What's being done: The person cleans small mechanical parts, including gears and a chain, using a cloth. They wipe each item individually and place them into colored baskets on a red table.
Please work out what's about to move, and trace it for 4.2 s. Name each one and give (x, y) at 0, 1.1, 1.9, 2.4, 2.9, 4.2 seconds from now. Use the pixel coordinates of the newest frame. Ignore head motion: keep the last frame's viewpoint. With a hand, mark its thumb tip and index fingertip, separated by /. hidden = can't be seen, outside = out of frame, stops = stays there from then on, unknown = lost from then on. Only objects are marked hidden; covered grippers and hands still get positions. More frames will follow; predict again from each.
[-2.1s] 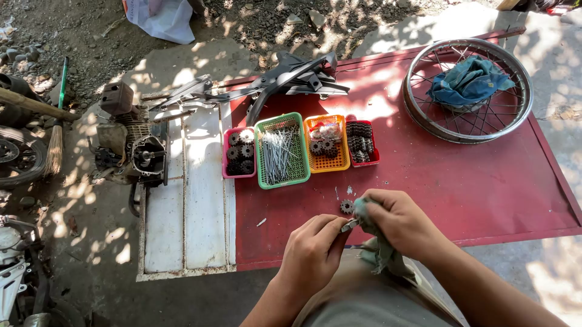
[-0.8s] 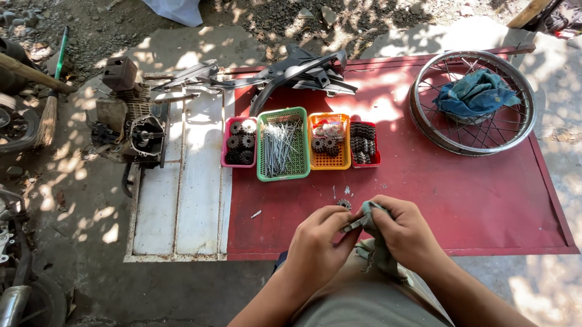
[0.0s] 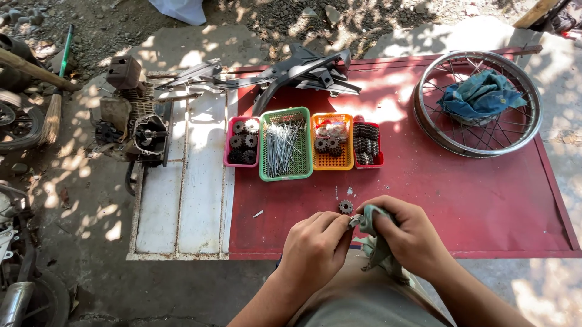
grey-green cloth rag: (376, 238) (366, 226) (374, 236) (364, 225) (364, 222) (392, 238)
small metal sprocket: (353, 222) (350, 220) (353, 215) (349, 213) hidden (369, 232)
left hand: (348, 230)/(351, 219) (349, 227)/(349, 220) (349, 222)/(351, 213) (345, 222)/(348, 210) (346, 227)/(350, 216) (371, 237)/(373, 223)
right hand: (374, 216)/(360, 217) (358, 226)/(352, 209) (367, 225)/(355, 208) (360, 215)/(356, 216) (359, 228)/(354, 215) (387, 241)/(383, 219)

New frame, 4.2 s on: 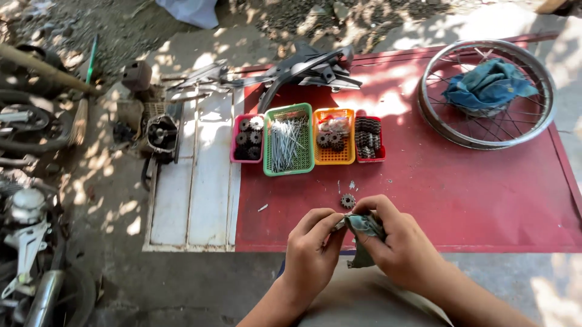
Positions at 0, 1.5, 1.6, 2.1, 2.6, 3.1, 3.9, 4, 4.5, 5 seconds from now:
grey-green cloth rag: (365, 232) (328, 238) (331, 234) (354, 238) (375, 222) (351, 238) (356, 238) (355, 235) (358, 234) (363, 237)
small metal sprocket: (339, 224) hidden hidden (326, 228) (333, 229) (335, 223) (335, 227) (333, 224) (336, 226) (337, 222)
left hand: (342, 229)/(343, 215) (312, 230)/(315, 220) (315, 226)/(314, 222) (331, 230)/(328, 224) (336, 233)/(335, 225) (333, 231)/(334, 223) (335, 232)/(336, 224) (333, 229)/(333, 221) (338, 230)/(338, 223) (340, 227)/(340, 215)
right hand: (359, 234)/(357, 212) (322, 248)/(325, 226) (325, 240)/(327, 223) (349, 244)/(351, 228) (366, 219)/(374, 210) (345, 246)/(348, 229) (346, 242)/(354, 231) (347, 238)/(354, 225) (350, 239)/(355, 223) (354, 241)/(358, 227)

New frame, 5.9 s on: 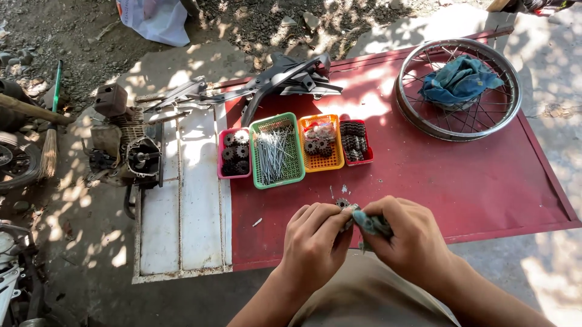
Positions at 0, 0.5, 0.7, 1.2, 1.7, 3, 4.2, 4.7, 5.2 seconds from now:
grey-green cloth rag: (369, 225) (370, 230) (388, 200) (370, 227) (369, 233) (379, 226) (387, 220) (382, 228) (365, 227)
small metal sprocket: (348, 219) (346, 221) (343, 227) (342, 231) (344, 228) (351, 226) (351, 221) (351, 223) (327, 208)
left hand: (351, 224)/(353, 210) (350, 227)/(351, 212) (350, 227)/(348, 216) (349, 230)/(351, 216) (352, 231)/(353, 216) (356, 228)/(351, 198) (355, 223)/(352, 198) (361, 233)/(359, 222) (336, 211)/(329, 203)
right hand: (363, 229)/(368, 216) (364, 236)/(364, 220) (383, 198)/(389, 182) (361, 234)/(363, 217) (360, 238)/(362, 225) (371, 232)/(377, 219) (373, 223)/(385, 213) (374, 225)/(371, 218) (358, 234)/(348, 179)

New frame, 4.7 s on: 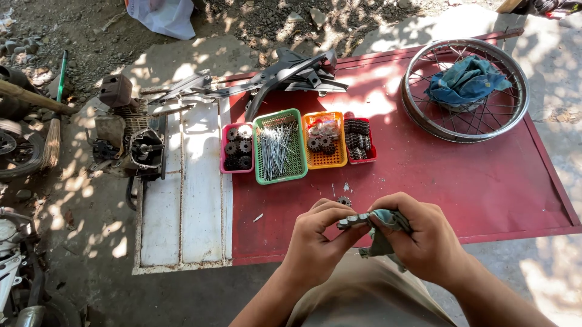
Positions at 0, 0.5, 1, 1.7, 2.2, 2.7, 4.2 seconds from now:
grey-green cloth rag: (386, 227) (369, 225) (370, 221) (362, 227) (372, 206) (367, 209) (268, 219)
small metal sprocket: (355, 221) (332, 205) (339, 203) (309, 197) (342, 199) (335, 208) (260, 216)
left hand: (365, 231)/(363, 220) (341, 208)/(334, 200) (347, 215)/(341, 197) (326, 195)/(321, 187) (346, 214)/(346, 201) (328, 193)/(336, 191) (254, 213)/(260, 202)
right hand: (378, 224)/(374, 217) (361, 232)/(353, 177) (375, 226)/(355, 202) (360, 236)/(344, 201) (362, 201)/(357, 188) (356, 205)/(374, 173) (277, 212)/(258, 204)

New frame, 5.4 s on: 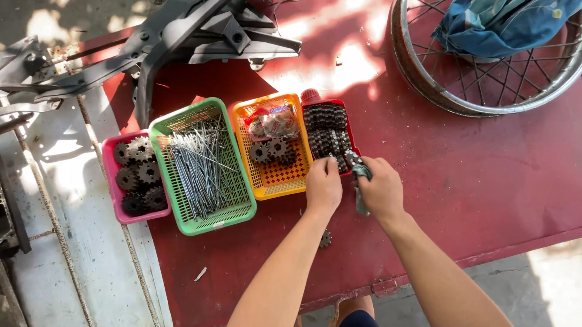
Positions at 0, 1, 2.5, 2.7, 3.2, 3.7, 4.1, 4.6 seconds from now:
grey-green cloth rag: (361, 184) (347, 193) (348, 198) (349, 177) (343, 180) (344, 175) (346, 181) (344, 189)
left hand: (331, 158)/(335, 160) (334, 171)/(336, 163) (333, 185)/(334, 157) (344, 195)/(335, 164) (331, 189)/(325, 161) (328, 187)/(325, 166) (327, 154)/(324, 141) (338, 142)/(328, 128)
right hand: (362, 176)/(359, 161) (352, 184)/(347, 173) (349, 175)/(337, 166) (348, 174)/(347, 158) (341, 170)/(338, 159) (348, 161)/(345, 155) stops

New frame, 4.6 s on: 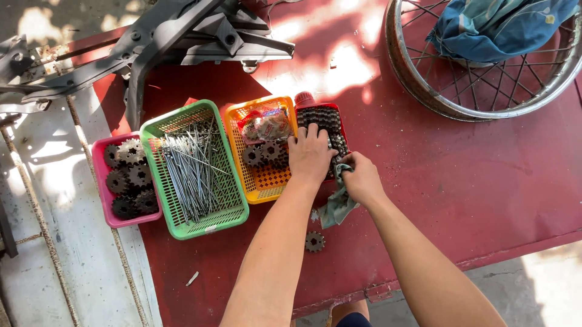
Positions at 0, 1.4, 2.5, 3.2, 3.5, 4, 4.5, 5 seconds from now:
grey-green cloth rag: (339, 200) (338, 196) (334, 189) (341, 197) (349, 191) (341, 195) (340, 193) (339, 247)
left hand: (332, 151)/(322, 136) (331, 141)/(320, 134) (321, 159)/(319, 152) (325, 175)/(321, 153) (321, 177)/(323, 155) (323, 181)/(321, 157) (322, 179)/(324, 134) (325, 262)/(317, 227)
right hand: (345, 174)/(340, 164) (350, 171)/(343, 161) (344, 167)/(335, 154) (335, 179)/(337, 159) (338, 165)/(338, 172) (346, 172)/(340, 171) (346, 174)/(338, 167) (340, 254)/(352, 230)

